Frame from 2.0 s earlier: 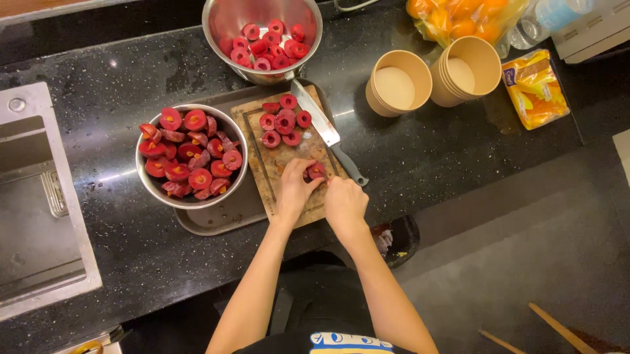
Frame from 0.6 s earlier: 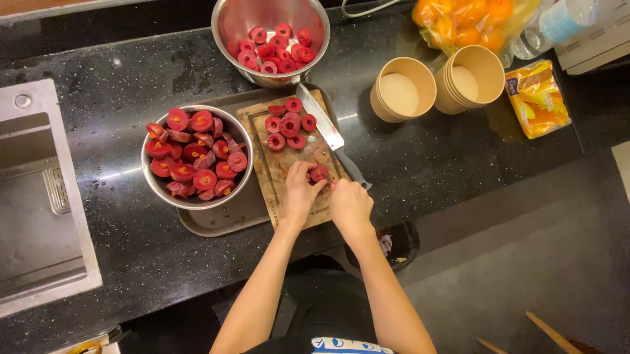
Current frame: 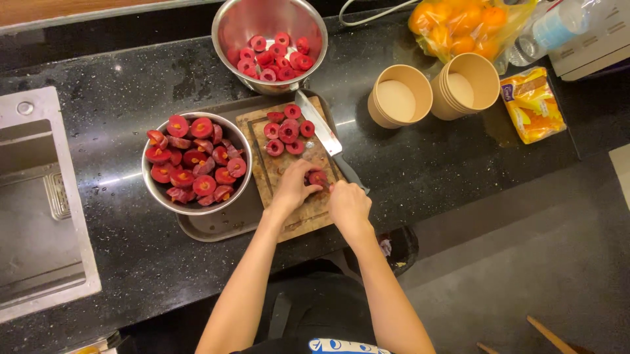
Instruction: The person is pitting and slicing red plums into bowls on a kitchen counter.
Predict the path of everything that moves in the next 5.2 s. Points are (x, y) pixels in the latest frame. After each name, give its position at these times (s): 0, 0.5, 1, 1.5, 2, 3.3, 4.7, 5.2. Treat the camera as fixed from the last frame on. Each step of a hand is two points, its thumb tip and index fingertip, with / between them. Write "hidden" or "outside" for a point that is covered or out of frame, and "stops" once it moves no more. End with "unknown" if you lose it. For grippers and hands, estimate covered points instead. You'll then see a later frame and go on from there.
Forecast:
red-handled paring knife: (331, 187) (334, 187) (333, 186) (334, 190) (334, 188) (332, 190) (507, 275) (549, 279)
red plum half: (317, 178) (319, 176) (319, 174) (319, 178) (319, 177) (320, 178) (469, 253) (508, 269)
left hand: (321, 187)/(319, 168) (324, 185)/(316, 168) (326, 184)/(315, 169) (324, 190)/(312, 166) (326, 186)/(316, 171) (327, 185)/(317, 172) (473, 254)/(470, 255) (429, 258)/(419, 258)
right hand: (333, 186)/(340, 194) (335, 186)/(340, 194) (336, 187)/(341, 194) (335, 186)/(341, 194) (335, 188)/(341, 196) (336, 190)/(341, 196) (491, 271)/(502, 254) (524, 283)/(525, 266)

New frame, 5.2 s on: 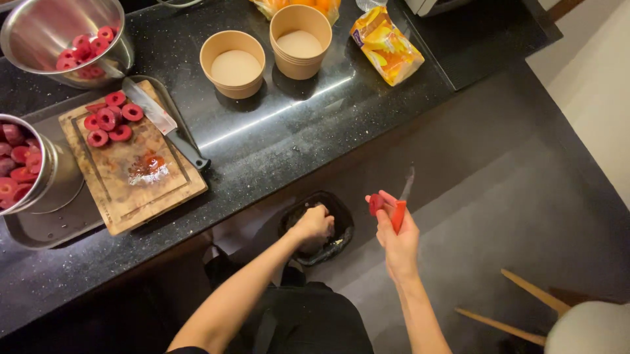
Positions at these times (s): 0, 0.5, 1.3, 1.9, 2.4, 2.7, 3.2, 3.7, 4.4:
red-handled paring knife: (403, 201) (296, 170) (175, 146) (168, 154) (196, 173) (199, 175) (176, 173) (181, 169) (184, 171)
red plum half: (375, 204) (280, 186) (117, 132) (106, 129) stops
red plum half: (5, 128) (5, 128) (5, 128) (11, 137) (111, 154) (172, 167) stops
left hand: (336, 219)/(331, 222) (269, 204)/(261, 175) (118, 135)/(102, 105) (28, 146)/outside (120, 162)/(91, 149) (183, 173)/(147, 160) (173, 176)/(165, 155) stops
right hand: (378, 212)/(380, 194) (291, 184)/(276, 181) (168, 153)/(163, 153) (169, 161)/(163, 160) (202, 175)/(197, 175) (195, 175)/(202, 174) (174, 174)/(187, 178) (181, 170)/(192, 176) (184, 172)/(195, 176)

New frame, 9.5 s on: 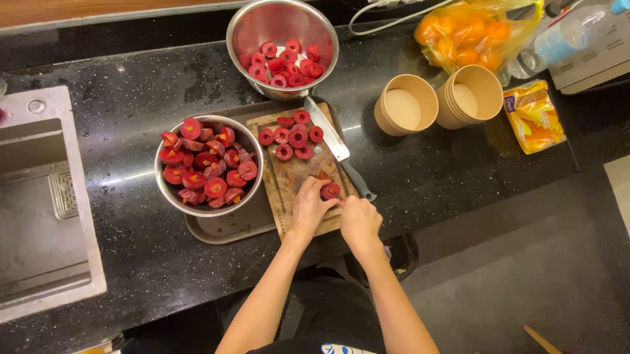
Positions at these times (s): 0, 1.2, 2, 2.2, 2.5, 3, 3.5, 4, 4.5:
red-handled paring knife: (342, 201) (507, 265) (584, 312) (589, 314) (572, 308) (577, 318) (573, 309) (576, 326) (601, 315)
red plum half: (330, 191) (513, 282) (575, 312) (572, 313) (569, 318) (558, 315) (556, 312) (542, 315) (592, 325)
left hand: (337, 202)/(327, 182) (474, 280)/(506, 273) (552, 314)/(566, 309) (552, 312)/(555, 308) (556, 325)/(570, 319) (552, 308)/(552, 305) (546, 307)/(540, 304) (517, 297)/(512, 304) (456, 276)/(447, 273)
right hand: (344, 204)/(349, 209) (506, 276)/(478, 265) (570, 317)/(557, 296) (571, 324)/(563, 299) (562, 321)/(543, 300) (546, 321)/(555, 302) (542, 318)/(552, 298) (551, 333)/(573, 317) (593, 324)/(568, 299)

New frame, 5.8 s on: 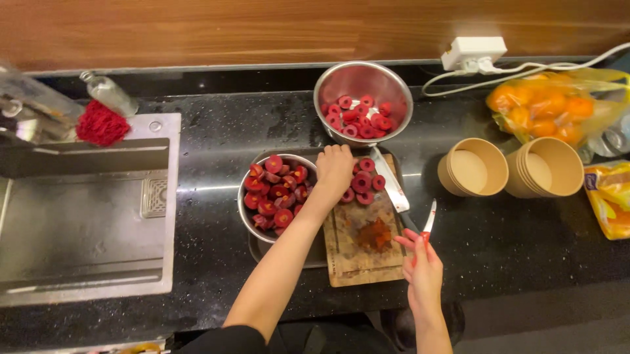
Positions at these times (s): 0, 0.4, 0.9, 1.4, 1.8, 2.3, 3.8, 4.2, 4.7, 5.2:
red-handled paring knife: (426, 233) (426, 230) (419, 241) (402, 248) (395, 241) (386, 234) (389, 236) stops
red plum half: hidden (304, 181) (379, 232) (387, 230) (384, 229) (382, 227) (383, 227) (384, 228) (390, 227) (390, 227)
left hand: (356, 161)/(343, 156) (289, 190)/(297, 178) (375, 229)/(366, 222) (380, 238)/(375, 216) (379, 237)/(375, 216) (380, 236)/(373, 217) (382, 237)/(380, 216) (371, 222)/(372, 217) (363, 223)/(364, 205) (387, 233)/(387, 228)
right hand: (420, 238)/(406, 232) (420, 238)/(406, 231) (422, 249)/(411, 246) (403, 250)/(405, 249) (396, 243)/(402, 245) (389, 236)/(393, 242) (394, 241)/(395, 245) (393, 240)/(395, 244) (395, 241)/(397, 242) (398, 241)/(400, 245)

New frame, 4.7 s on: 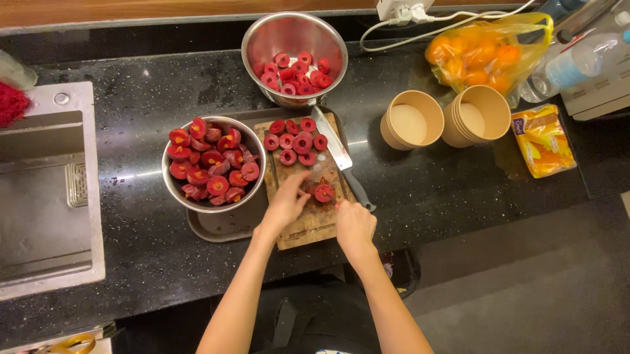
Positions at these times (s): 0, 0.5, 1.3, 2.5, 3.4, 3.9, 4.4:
left hand: (306, 192)/(306, 174) (320, 198)/(320, 193) (364, 242)/(373, 230) (333, 207)/(325, 185) (328, 210)/(318, 180) (331, 208)/(324, 188) (334, 206)/(317, 185)

